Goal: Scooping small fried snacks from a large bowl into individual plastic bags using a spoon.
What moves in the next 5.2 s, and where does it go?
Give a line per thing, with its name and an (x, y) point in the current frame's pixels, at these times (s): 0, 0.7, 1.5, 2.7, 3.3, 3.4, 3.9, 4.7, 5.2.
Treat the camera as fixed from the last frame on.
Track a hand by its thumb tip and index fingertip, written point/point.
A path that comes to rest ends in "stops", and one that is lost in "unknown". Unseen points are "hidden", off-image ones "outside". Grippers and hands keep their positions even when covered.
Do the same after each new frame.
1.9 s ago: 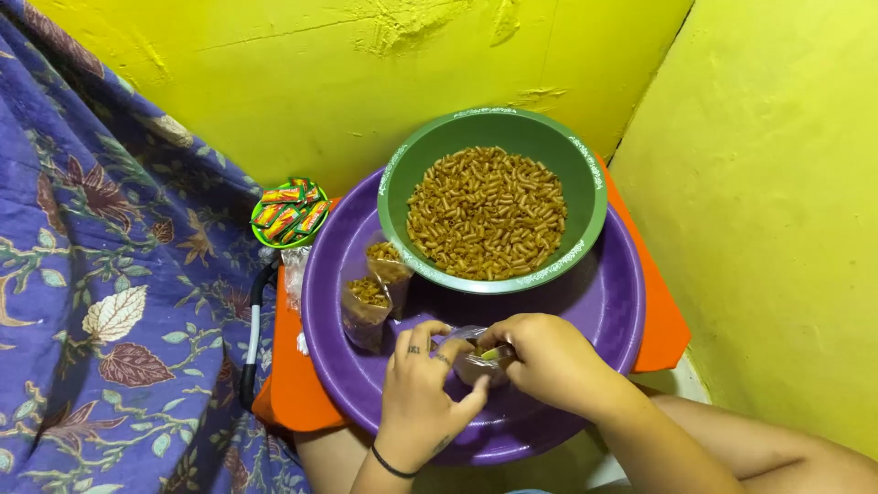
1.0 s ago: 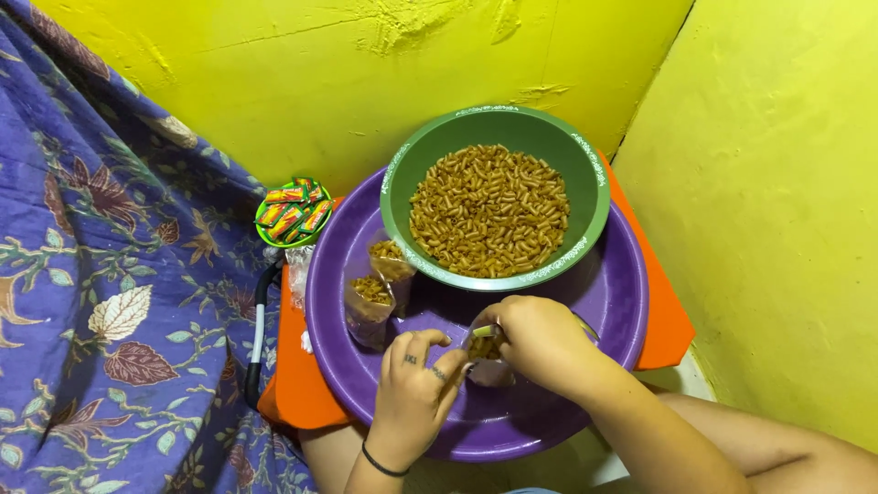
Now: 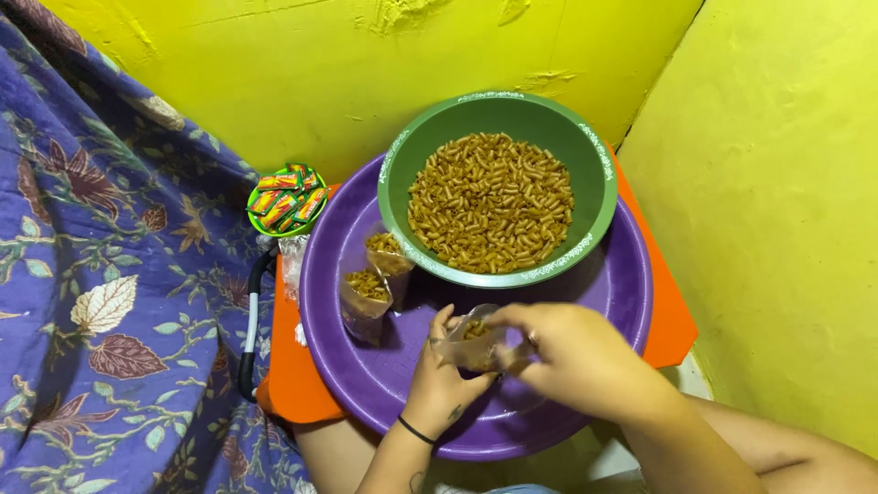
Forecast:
small clear plastic bag of fried snacks: (475, 342) (476, 347) (478, 347) (481, 351) (477, 347) (476, 346) (483, 344) (483, 351) (496, 352)
metal spoon: (595, 323) (595, 323) (595, 323) (527, 241) (522, 242) (525, 243) (561, 306) (543, 344) (552, 335)
left hand: (494, 376)/(450, 307) (499, 373)/(460, 312) (488, 374)/(464, 322) (499, 379)/(462, 319) (482, 379)/(489, 367) (480, 378)/(489, 364) (491, 369)/(493, 358) (469, 386)/(441, 299) (504, 376)/(502, 327)
right hand: (510, 358)/(494, 327) (501, 341)/(475, 307) (524, 355)/(514, 341) (533, 241)/(534, 242) (547, 232)/(548, 235) (555, 233)/(555, 237) (603, 305)/(599, 307) (559, 367)/(541, 346) (570, 358)/(556, 340)

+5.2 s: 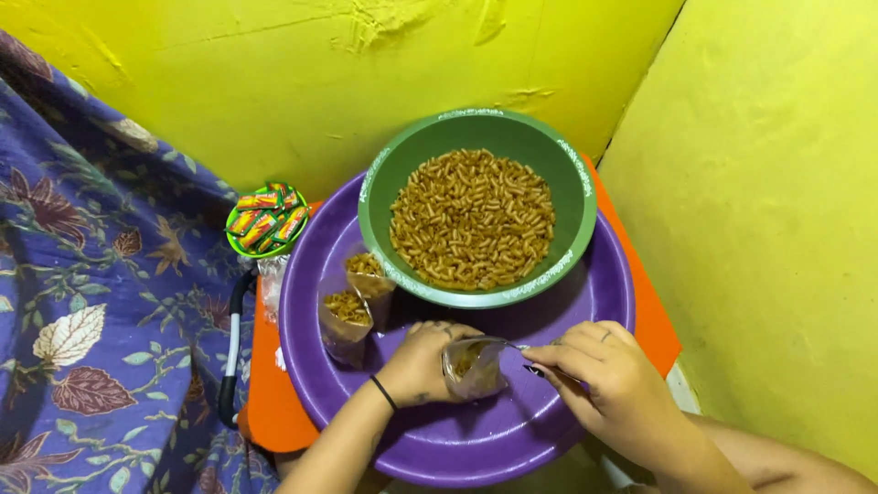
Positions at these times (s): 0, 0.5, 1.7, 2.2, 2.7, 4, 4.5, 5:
small clear plastic bag of fried snacks: (473, 369) (460, 350) (465, 359) (466, 362) (466, 361) (467, 370) stops
metal spoon: (524, 351) (503, 360) (495, 367) (496, 372) (494, 367) (512, 286) (506, 226) (494, 232)
left hand: (482, 394)/(480, 342) (486, 390)/(481, 343) (485, 384)/(465, 360) (481, 400)/(455, 358) (481, 398)/(459, 356) (478, 413)/(453, 348) (477, 403)/(459, 356) (478, 402)/(459, 356)
right hand: (542, 375)/(528, 357) (520, 380)/(511, 370) (506, 383)/(501, 379) (508, 390)/(504, 383) (505, 387)/(500, 378) (561, 288)/(558, 286) (524, 229)/(524, 218) (522, 222)/(519, 213)

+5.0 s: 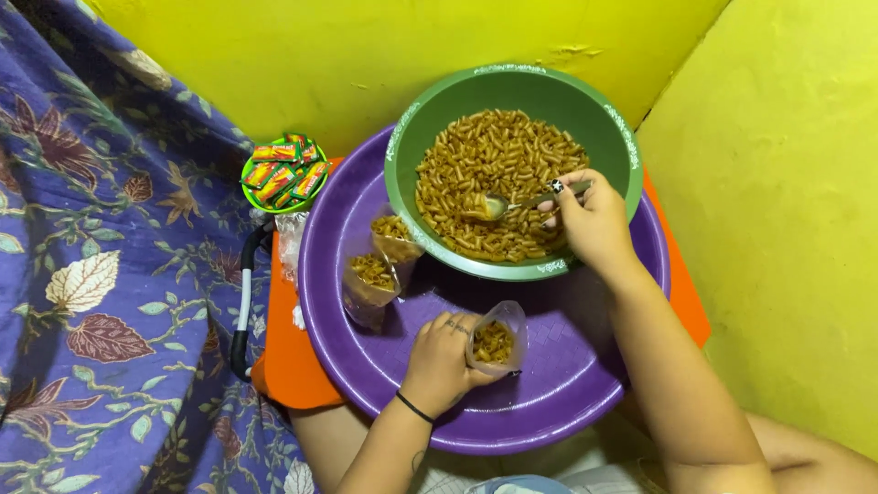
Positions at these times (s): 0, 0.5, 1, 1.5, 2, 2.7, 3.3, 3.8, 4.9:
small clear plastic bag of fried snacks: (497, 340) (496, 340) (491, 342) (491, 337) (480, 332) (482, 340) (491, 358) (487, 353) (484, 340)
metal spoon: (530, 200) (575, 240) (582, 298) (550, 354) (521, 357) (525, 352) (528, 351) (534, 352) (531, 341)
left hand: (501, 372)/(485, 325) (506, 375)/(483, 326) (498, 370)/(482, 322) (505, 368)/(484, 322) (492, 369)/(487, 321) (492, 373)/(487, 321) (494, 374)/(486, 331) (498, 372)/(490, 325) (501, 368)/(475, 309)
right hand: (564, 191)/(561, 182) (624, 224)/(620, 216) (632, 307)/(630, 287) (577, 392)/(554, 369) (531, 379)/(517, 366) (537, 374)/(526, 360) (541, 372)/(531, 358) (550, 376)/(539, 363) (544, 360)/(536, 348)

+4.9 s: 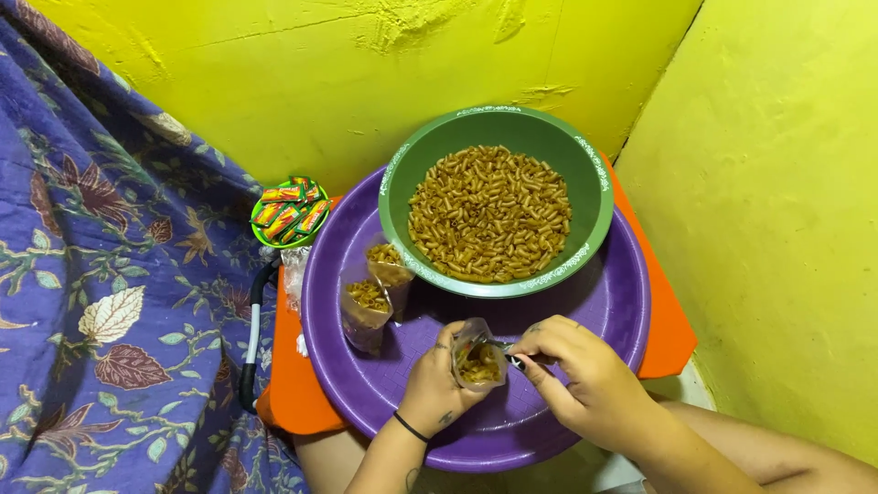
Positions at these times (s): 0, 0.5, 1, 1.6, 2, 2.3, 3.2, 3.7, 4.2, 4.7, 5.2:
small clear plastic bag of fried snacks: (477, 357) (480, 357) (484, 364) (482, 363) (484, 366) (486, 365) (484, 367) (484, 363) (483, 374) (487, 365) (486, 363)
metal spoon: (512, 350) (510, 349) (516, 349) (541, 215) (497, 221) (497, 222) (557, 312) (531, 349) (518, 371) (517, 367) (522, 360)
left hand: (495, 383)/(468, 327) (496, 383)/(474, 330) (496, 392)/(479, 331) (498, 397)/(469, 325) (501, 400)/(471, 328) (499, 396)/(471, 327) (495, 390)/(470, 326) (499, 395)/(482, 336) (497, 402)/(472, 328) (503, 394)/(486, 335) (510, 388)/(498, 348)
right hand: (525, 368)/(516, 356) (528, 368)/(517, 354) (533, 363)/(526, 356) (578, 214)/(567, 205) (526, 214)/(517, 210) (528, 207)/(519, 204) (609, 302)/(589, 291) (570, 383)/(538, 348) (532, 391)/(522, 379) (518, 385)/(516, 373) (529, 380)/(526, 370)

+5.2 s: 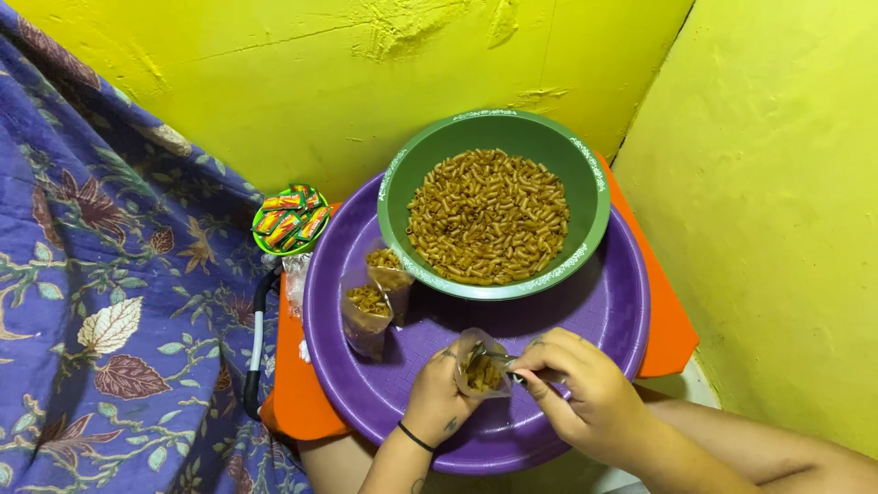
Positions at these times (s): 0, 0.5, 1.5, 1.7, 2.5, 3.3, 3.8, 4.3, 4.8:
left hand: (505, 390)/(493, 351) (489, 387)/(479, 345) (489, 398)/(485, 349) (493, 399)/(474, 339) (495, 394)/(470, 343) (488, 402)/(467, 340) (482, 392)/(480, 346) (488, 392)/(474, 346) (491, 403)/(480, 350)

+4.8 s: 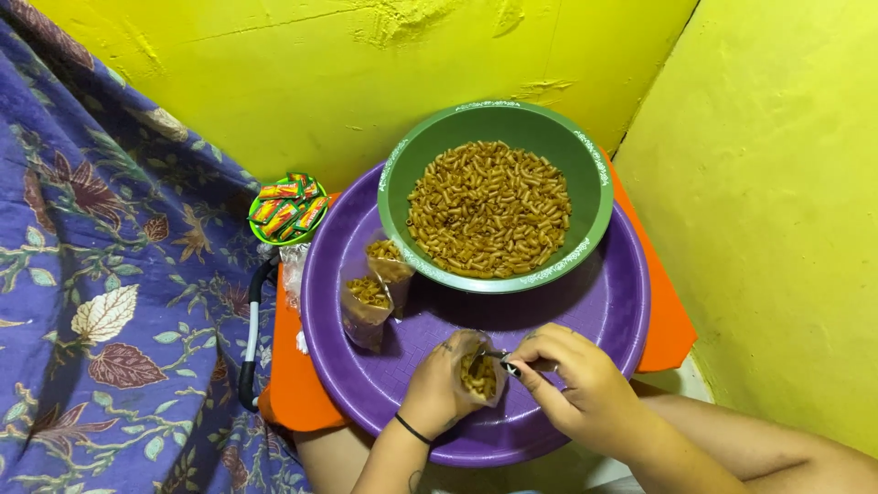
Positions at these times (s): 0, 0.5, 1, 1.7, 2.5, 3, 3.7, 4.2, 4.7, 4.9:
small clear plastic bag of fried snacks: (479, 369) (481, 368) (480, 370) (481, 358) (472, 365) (477, 360) (479, 361) (466, 352) stops
metal spoon: (510, 357) (509, 360) (506, 362) (550, 320) (571, 322) stops
left hand: (493, 396)/(483, 343) (496, 393)/(487, 342) (485, 379)/(485, 351) (499, 383)/(479, 342) (465, 389)/(460, 381) (463, 394)/(463, 381) (457, 370)/(448, 342) (437, 350)/(419, 319) (477, 392)/(440, 357) (486, 385)/(449, 352)
right hand: (517, 372)/(516, 368) (516, 372)/(512, 367) (512, 375)/(507, 366) (575, 358)/(571, 332) (503, 391)/(498, 370) (512, 383)/(498, 362) (505, 355)/(480, 331) (504, 351)/(484, 332) (457, 344)/(459, 314) (448, 335)/(447, 313)

